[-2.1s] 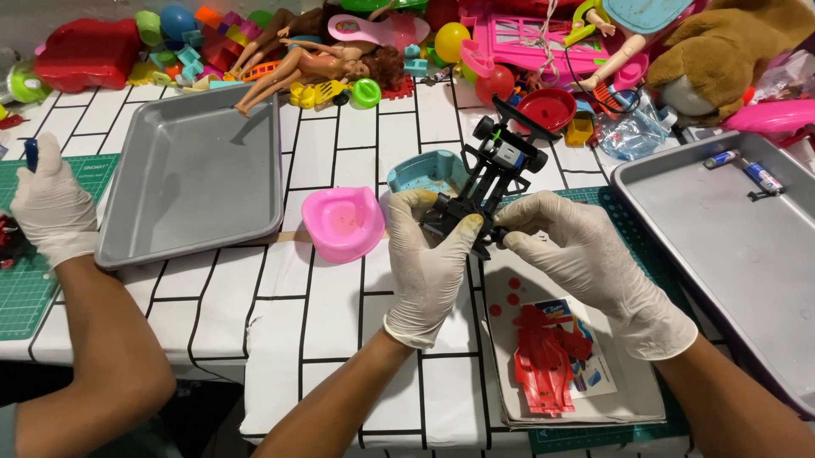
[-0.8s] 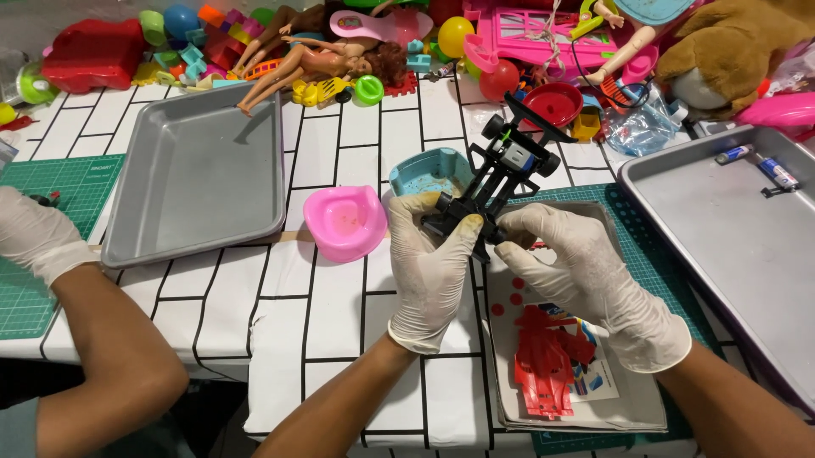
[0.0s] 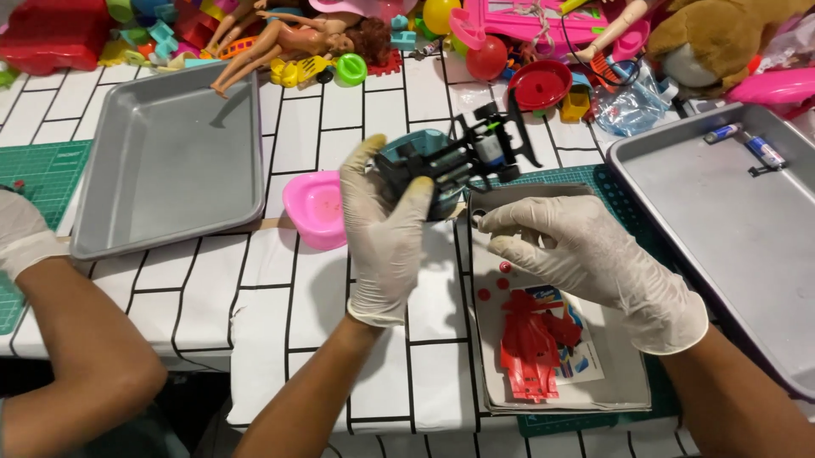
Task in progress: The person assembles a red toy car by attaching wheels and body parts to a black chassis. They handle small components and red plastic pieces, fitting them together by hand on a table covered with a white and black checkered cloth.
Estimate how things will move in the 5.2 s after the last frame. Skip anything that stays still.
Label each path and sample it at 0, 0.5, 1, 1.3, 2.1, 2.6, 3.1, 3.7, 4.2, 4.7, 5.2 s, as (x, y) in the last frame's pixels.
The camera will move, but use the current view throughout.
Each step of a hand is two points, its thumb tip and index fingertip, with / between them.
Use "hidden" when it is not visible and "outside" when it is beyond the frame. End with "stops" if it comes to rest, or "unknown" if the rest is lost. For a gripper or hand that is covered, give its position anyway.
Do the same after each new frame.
black toy car chassis: (452, 163) (393, 177) (438, 227) (460, 240) (464, 245) (467, 250) (452, 234) (450, 209) (460, 152) (489, 157) (470, 159)
small black tire: (479, 219) (491, 212) (501, 205) (502, 205) (500, 206) (498, 212) (476, 190) (454, 164) (402, 138) (434, 184) (430, 205)
small black tire: hidden hidden hidden hidden hidden hidden (561, 204) (580, 168) (599, 132) (533, 175) (529, 190)
left hand: (429, 178)/(381, 139) (375, 149)/(340, 136) (435, 183)/(406, 148) (461, 199)/(433, 161) (470, 201)/(443, 169) (473, 204)/(447, 172) (434, 180)/(432, 159) (410, 168)/(412, 161) (402, 192)/(379, 113) (456, 212)/(442, 157) (459, 215)/(451, 166)
right hand: (490, 240)/(483, 227) (486, 240)/(474, 224) (503, 222)/(495, 190) (499, 223)/(500, 170) (498, 216)/(498, 189) (496, 220)/(500, 199) (564, 196)/(553, 188) (579, 202)/(572, 202) (601, 139)/(598, 119) (549, 190)/(534, 174) (525, 205)/(519, 175)

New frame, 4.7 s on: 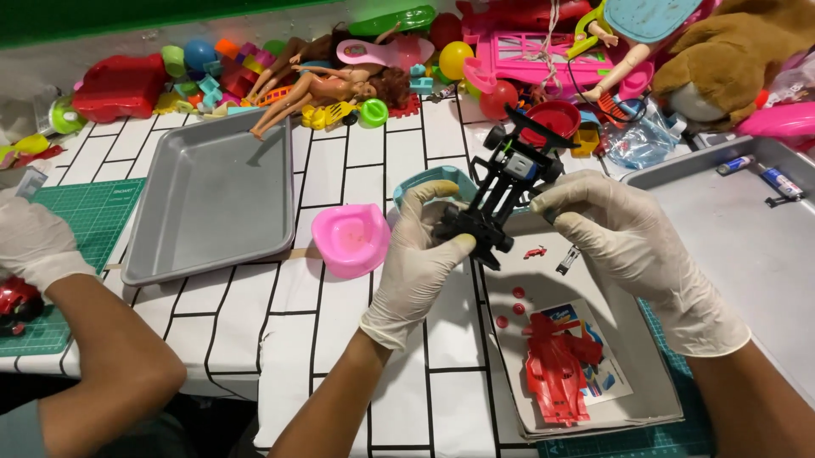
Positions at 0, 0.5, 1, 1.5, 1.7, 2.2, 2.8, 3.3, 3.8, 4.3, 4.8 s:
black toy car chassis: (499, 191) (483, 193) (475, 188) (475, 189) (474, 191) (479, 194) (486, 191) (472, 228) (485, 251) (497, 220) (508, 236)
small black tire: (450, 216) (446, 235) (443, 231) hidden hidden hidden hidden (460, 194) (500, 209) (522, 178) (529, 182)
small black tire: (541, 207) (538, 221) (517, 233) (513, 235) (510, 236) (508, 240) (512, 240) (496, 223) (480, 206) (465, 189) (495, 197)
small black clip with metal contacts: (568, 260) (568, 260) (568, 260) (568, 260) (568, 260) (568, 260) (568, 260) (574, 248) (552, 239) (525, 228) (513, 233)
left hand: (470, 242)/(456, 192) (474, 244)/(465, 200) (471, 240)/(458, 195) (474, 234)/(456, 197) (473, 237)/(456, 201) (476, 239)/(461, 205) (480, 236)/(464, 198) (448, 221)/(422, 181) (474, 227)/(451, 193) (497, 243)/(498, 213) (502, 258)/(495, 214)
right hand: (557, 220)/(542, 206) (535, 235)/(528, 207) (513, 251)/(511, 220) (510, 251)/(509, 218) (509, 250)/(510, 223) (509, 252)/(509, 224) (552, 232)/(543, 205) (585, 264)/(587, 262) (516, 271)/(518, 271) (541, 234)/(534, 227) (521, 241)/(518, 221)

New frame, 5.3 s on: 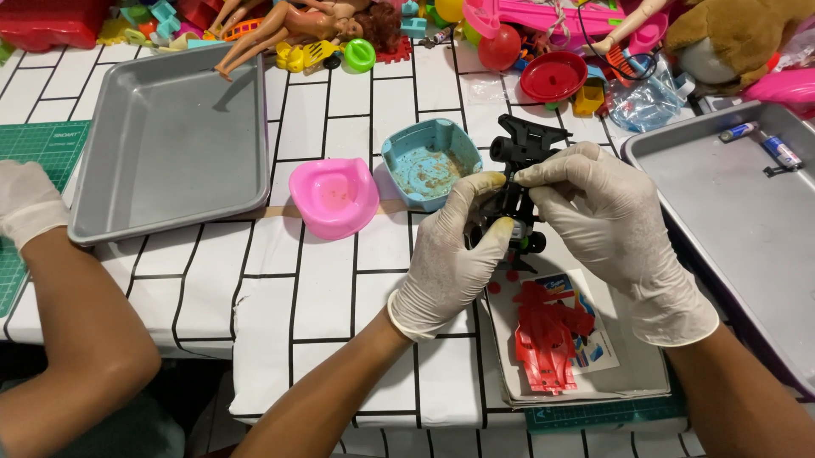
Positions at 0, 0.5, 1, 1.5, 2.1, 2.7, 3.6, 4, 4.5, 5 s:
black toy car chassis: (512, 195) (515, 185) (517, 185) (517, 188) (491, 200) (431, 171) (482, 144) (478, 176) (490, 192) (508, 206)
red toy car body shell: (544, 337) (544, 337) (544, 337) (544, 337) (544, 337) (544, 337) (567, 311) (569, 217) (587, 218) (544, 183)
small black tire: (545, 141) (553, 145) (557, 146) (558, 148) (525, 158) (449, 124) (504, 93) (494, 125) (507, 144) (528, 145)
small black tire: (500, 149) (489, 139) (489, 140) (488, 145) (456, 164) (391, 142) (439, 115) hidden hidden hidden
left hand: (506, 221)/(501, 181) (498, 213)/(489, 175) (498, 216)/(491, 178) (502, 218)/(494, 174) (482, 188)/(478, 166) (439, 157)/(413, 139) (481, 134)/(450, 101) (472, 158)/(447, 135) (486, 169)/(435, 80) (517, 180)/(515, 169)
right hand: (534, 183)/(526, 180) (546, 177)/(570, 147) (539, 177)/(568, 149) (536, 185)/(575, 160) (521, 194)/(548, 170) (527, 293)/(508, 283) (540, 337)/(561, 320) (582, 234)/(589, 210) (613, 213)/(604, 215) (528, 210)/(541, 179)

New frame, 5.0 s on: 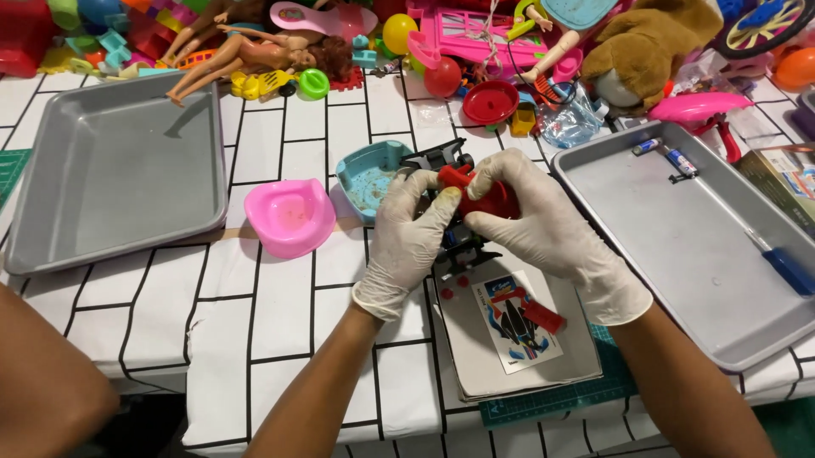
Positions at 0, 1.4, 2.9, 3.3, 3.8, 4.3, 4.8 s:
black toy car chassis: (451, 216) (458, 229) (484, 278) stops
red toy car body shell: (481, 195) (563, 205) (464, 219) (477, 225) (473, 219) (470, 215) (477, 217)
small black tire: (465, 162) (480, 186) (506, 239) stops
small red plastic clip: hidden (557, 146) (506, 185) (502, 199) (502, 184) (499, 192) (510, 194)
left hand: (456, 192)/(455, 183) (444, 206)/(435, 168) (474, 223)/(477, 207) (491, 220)/(494, 206) (480, 214)/(485, 197) (488, 215)/(492, 198) (473, 216)/(489, 208)
right hand: (469, 219)/(478, 191) (559, 151)/(554, 140) (497, 186)/(501, 169) (496, 190)/(506, 180) (494, 186)/(495, 171) (503, 188)/(497, 178) (502, 203)/(505, 178)

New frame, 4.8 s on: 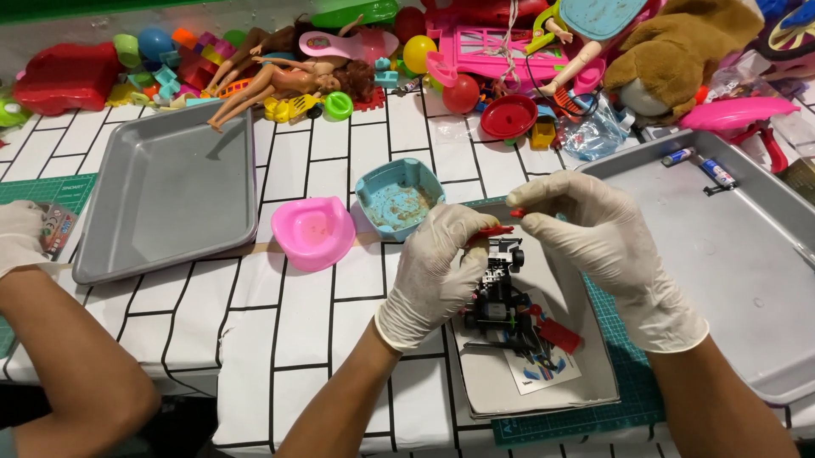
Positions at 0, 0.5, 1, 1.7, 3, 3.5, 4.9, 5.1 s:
red toy car body shell: (485, 235) (485, 236) (481, 239) (483, 240) (480, 238) (479, 235) (473, 225) (473, 223)
small red plastic clip: (517, 212) (508, 227) (509, 227) (512, 221) (506, 216) (505, 212) (478, 190) (474, 186)
left hand: (482, 234)/(497, 226) (481, 234)/(496, 225) (488, 235)/(497, 211) (485, 243)/(502, 209) (487, 243)/(494, 209) (488, 240)/(493, 207) (478, 224)/(464, 178) (470, 221)/(453, 173)
right hand: (511, 221)/(512, 196) (502, 238)/(499, 207) (500, 238)/(497, 210) (522, 230)/(519, 206) (518, 224)/(519, 206) (518, 221)/(516, 204) (505, 224)/(501, 179) (490, 241)/(485, 182)

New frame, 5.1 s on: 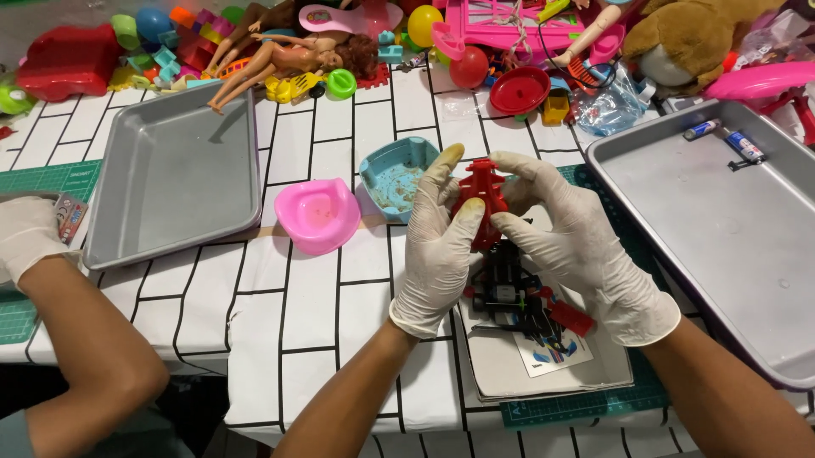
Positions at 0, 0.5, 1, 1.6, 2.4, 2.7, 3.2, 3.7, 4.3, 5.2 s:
black toy car chassis: (503, 280) (503, 280) (503, 280) (510, 277) (444, 206) (447, 203) (449, 202) (459, 194) (438, 189) (439, 172)
red toy car body shell: (480, 204) (482, 196) (547, 131) (533, 132) (469, 195) (469, 196) (468, 197) (472, 192) (445, 189) (444, 170)
small black tire: (528, 238) (528, 238) (528, 238) (536, 234) (448, 155) (444, 154) (449, 155) (462, 144) (438, 141) (447, 125)
small black tire: hidden hidden hidden hidden hidden hidden hidden (431, 191) (396, 181) (400, 160)
left hand: (476, 201)/(459, 151) (477, 198)/(472, 180) (501, 232)/(505, 189) (504, 240)/(515, 199) (432, 176)/(423, 146) (421, 174)/(424, 150) (424, 173)/(426, 150) (460, 188)/(441, 143) (432, 171)/(428, 150) (463, 182)/(464, 159)
right hand: (497, 221)/(493, 159) (485, 235)/(491, 162) (532, 181)/(567, 99) (527, 181)/(554, 108) (493, 228)/(477, 175) (495, 227)/(476, 175) (493, 232)/(474, 178) (477, 229)/(484, 171) (485, 231)/(473, 179) (486, 218)/(482, 163)

